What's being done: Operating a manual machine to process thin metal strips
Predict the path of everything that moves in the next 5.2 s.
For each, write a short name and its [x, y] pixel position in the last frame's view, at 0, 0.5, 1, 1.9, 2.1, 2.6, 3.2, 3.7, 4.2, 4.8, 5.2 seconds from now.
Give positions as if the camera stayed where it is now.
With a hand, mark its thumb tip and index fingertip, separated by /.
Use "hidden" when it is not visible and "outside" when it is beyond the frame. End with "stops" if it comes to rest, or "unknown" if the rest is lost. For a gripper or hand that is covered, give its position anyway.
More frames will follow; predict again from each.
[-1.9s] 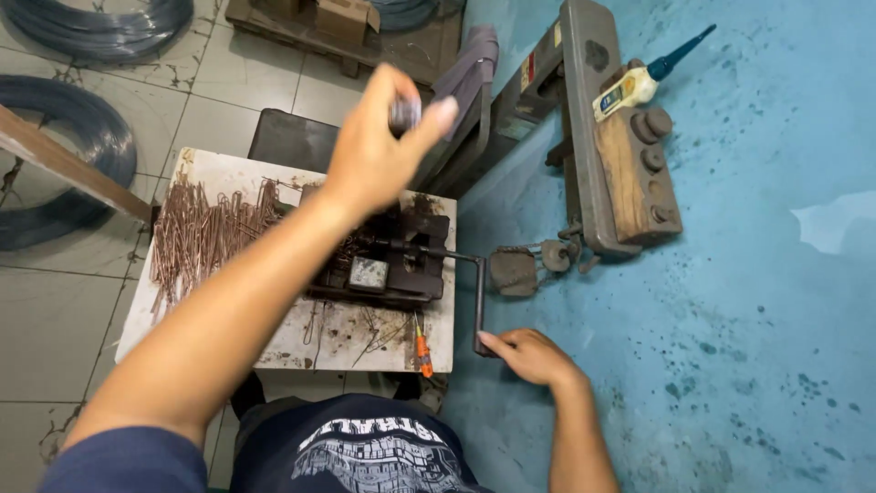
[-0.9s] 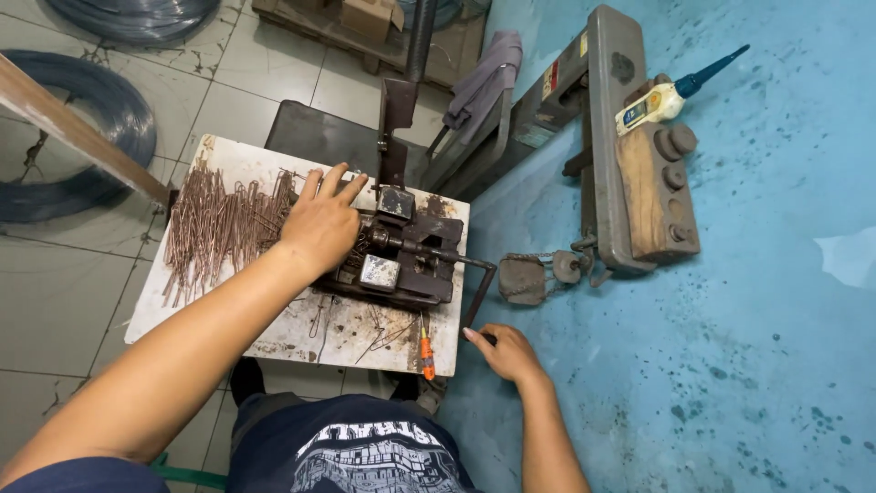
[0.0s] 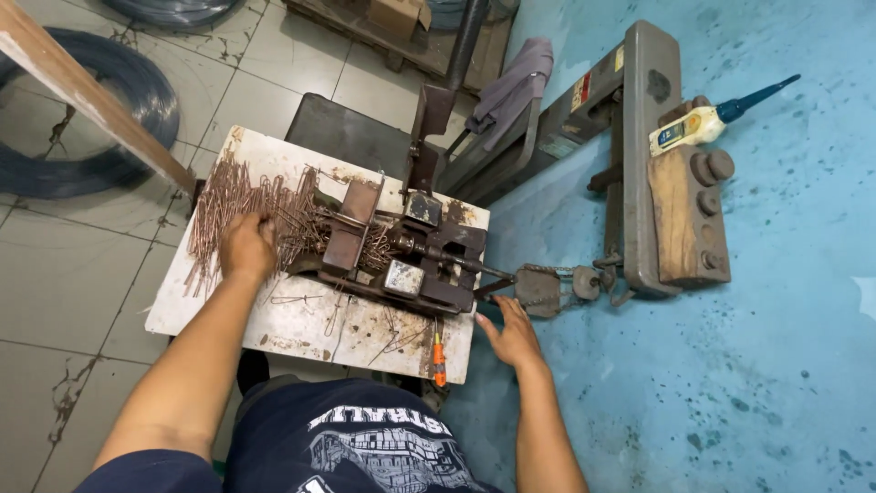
metal hand crank: [494, 286] [494, 286] [494, 286] [494, 286] [494, 286] [494, 286] [494, 286] [494, 286] [494, 286] [487, 278] [492, 250]
thin copper wire strip: hidden hidden hidden [365, 265] [403, 279] [403, 239] [388, 233] [385, 237] [362, 223] stops
left hand: [273, 230]/[270, 223] [270, 218]/[283, 207] [247, 216]/[249, 227] [350, 242]/[348, 238] [373, 261]/[375, 257] [352, 221]/[357, 214] [368, 265]/[376, 236] [378, 263]/[378, 234] [360, 256]/[371, 238] [357, 256]/[380, 216] [361, 261]/[391, 208]
right hand: [476, 317]/[494, 299] [472, 320]/[488, 307] [481, 318]/[493, 301] [422, 308]/[427, 268] [437, 295]/[431, 285] [456, 269]/[458, 269] [442, 249]/[438, 248] [421, 259]/[416, 259] [399, 313]/[391, 302] [479, 291]/[487, 300] [488, 279]/[496, 234]

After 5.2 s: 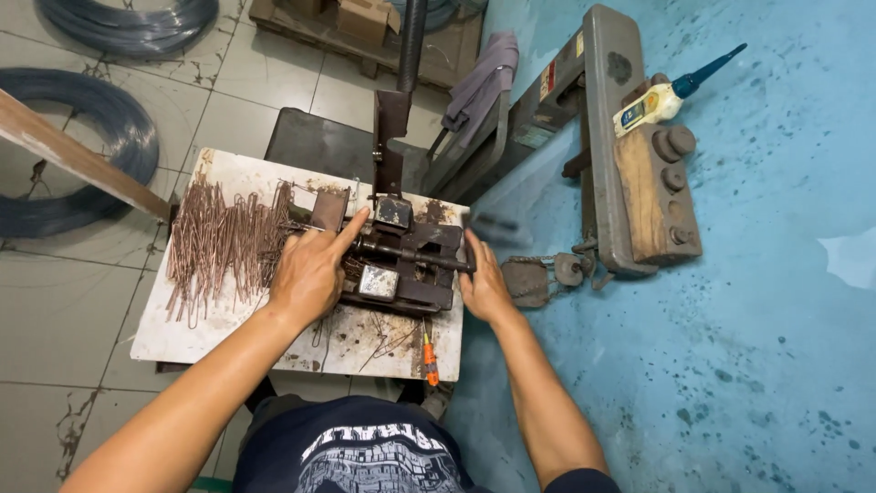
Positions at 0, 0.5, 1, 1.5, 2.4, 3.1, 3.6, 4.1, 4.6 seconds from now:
hinged clamp lever with black handle: [401, 97] [401, 97] [419, 121] [388, 275] stops
metal hand crank: [467, 246] [459, 298] [483, 301] [485, 225] [462, 288] [463, 286] [462, 285] [482, 290] [466, 269]
left hand: [333, 270]/[357, 215] [391, 131]/[363, 80] [462, 120]/[446, 125] [409, 376]/[394, 363] [398, 377]/[387, 364] [400, 374]/[385, 365] [398, 374]/[386, 365] stops
right hand: [465, 276]/[468, 230] [447, 352]/[456, 337] [507, 352]/[502, 332] [509, 193]/[511, 176] [449, 325]/[454, 311] [450, 322]/[455, 311] [445, 326]/[452, 320] [518, 335]/[512, 327] [466, 285]/[466, 290]

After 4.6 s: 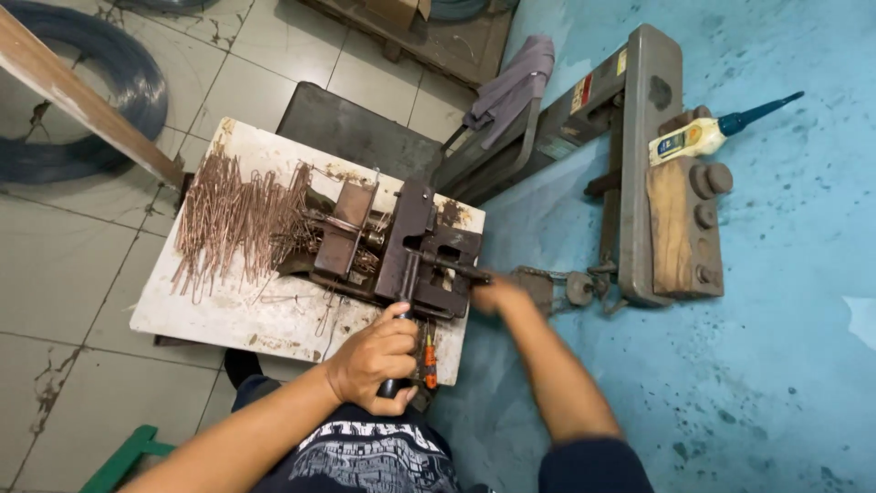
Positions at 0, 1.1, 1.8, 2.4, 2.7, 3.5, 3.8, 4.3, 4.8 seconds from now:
hinged clamp lever with black handle: [409, 274] [411, 277] [410, 276] [409, 277] [411, 277] [418, 267] [446, 206] [443, 101] [445, 98]
metal hand crank: [479, 278] [475, 315] [482, 278] [516, 239] [483, 275] [489, 317] [496, 315] stops
left hand: [409, 390]/[399, 377] [410, 389]/[401, 376] [412, 387]/[405, 373] [414, 389]/[403, 377] [415, 387]/[404, 376] [454, 373]/[432, 355] [523, 211]/[489, 200] [468, 91]/[464, 54] [292, 220]/[298, 206]
right hand: [475, 293]/[475, 298] [455, 365]/[464, 362] [470, 292]/[468, 287] [543, 217]/[547, 202] [487, 281]/[482, 279] [464, 358]/[478, 375] [469, 349]/[475, 356] [467, 336]/[468, 342] [465, 334]/[467, 339]

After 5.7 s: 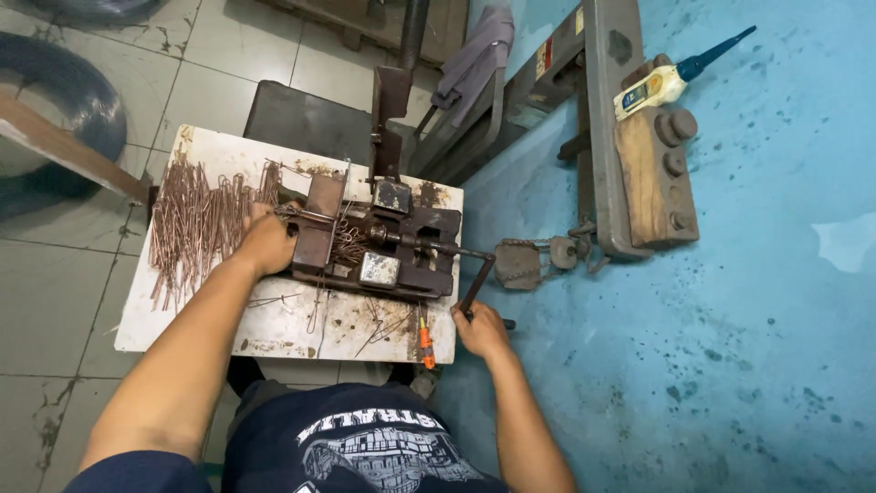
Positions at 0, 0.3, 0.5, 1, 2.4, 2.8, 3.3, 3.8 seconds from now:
left hand: [309, 234]/[287, 236] [296, 240]/[284, 228] [290, 232]/[284, 223] [296, 243]/[293, 224] [275, 230]/[277, 204] [306, 242]/[288, 219] [296, 241]/[283, 222] [287, 237]/[276, 219]

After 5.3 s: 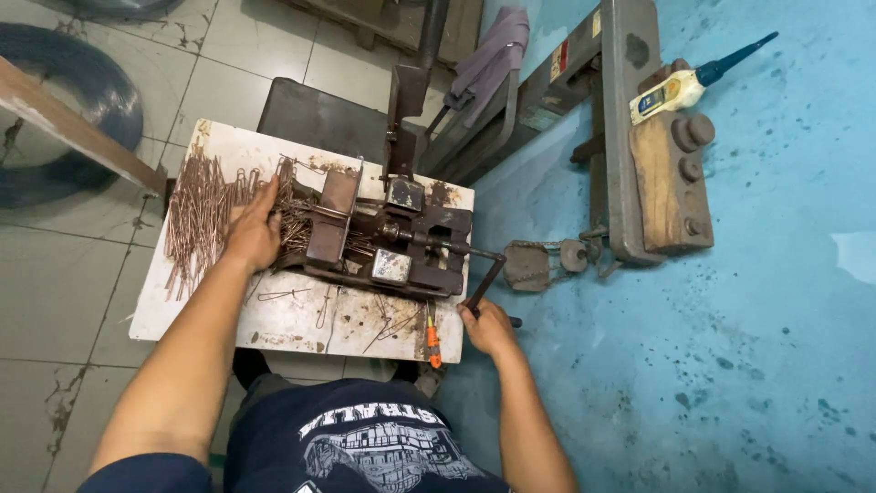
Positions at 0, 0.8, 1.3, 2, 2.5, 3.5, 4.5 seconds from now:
metal hand crank: [486, 283] [482, 278] [482, 275] [483, 279] [495, 267] stops
thin copper wire strip: hidden hidden [185, 218] [163, 194] [337, 251] [383, 223] [366, 227]
left hand: [276, 221]/[274, 180] [224, 227]/[184, 210] [195, 220]/[193, 214] [154, 183]/[150, 183] [304, 211]/[300, 196] [321, 220]/[320, 200] [361, 238]/[358, 219]
right hand: [460, 309]/[462, 306] [457, 301]/[458, 299] [458, 299]/[459, 296] [460, 302]/[460, 299] [427, 328]/[424, 310] [445, 241]/[445, 241] [395, 245]/[397, 248]

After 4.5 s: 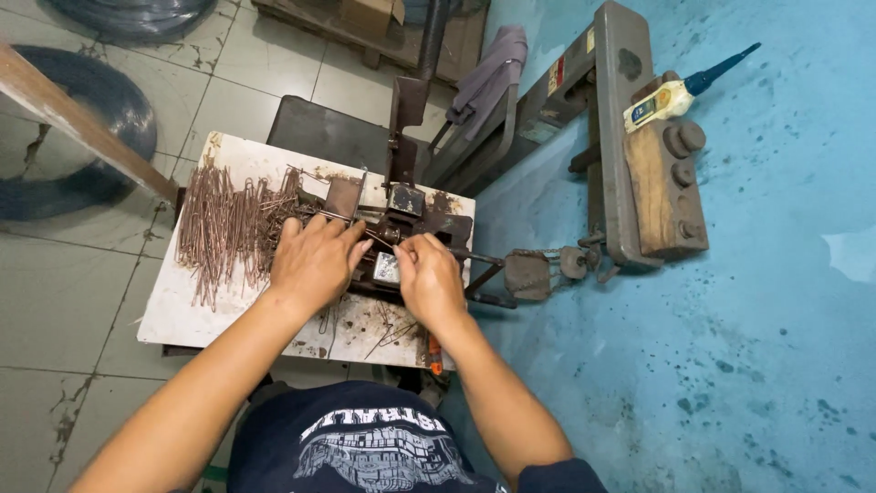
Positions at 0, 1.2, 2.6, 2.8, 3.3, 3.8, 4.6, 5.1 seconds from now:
hinged clamp lever with black handle: [420, 84] [420, 84] [415, 232] [404, 261] stops
metal hand crank: [483, 278] [487, 240] [475, 287] [495, 296] [482, 227] [487, 286] [483, 287] [477, 259]
thin copper wire strip: [371, 236] [351, 222] [339, 217] stops
left hand: [366, 246]/[363, 228] [350, 257]/[371, 207] [472, 278]/[436, 278] [430, 352]/[407, 349] [422, 365]/[407, 362] [412, 357]/[401, 363] stops
right hand: [398, 252]/[400, 256] [477, 273]/[483, 230] [469, 341]/[462, 324] [506, 365]/[498, 351] [493, 210]/[496, 193] [510, 359]/[507, 350] [496, 367]/[508, 355] [470, 258]/[473, 267]

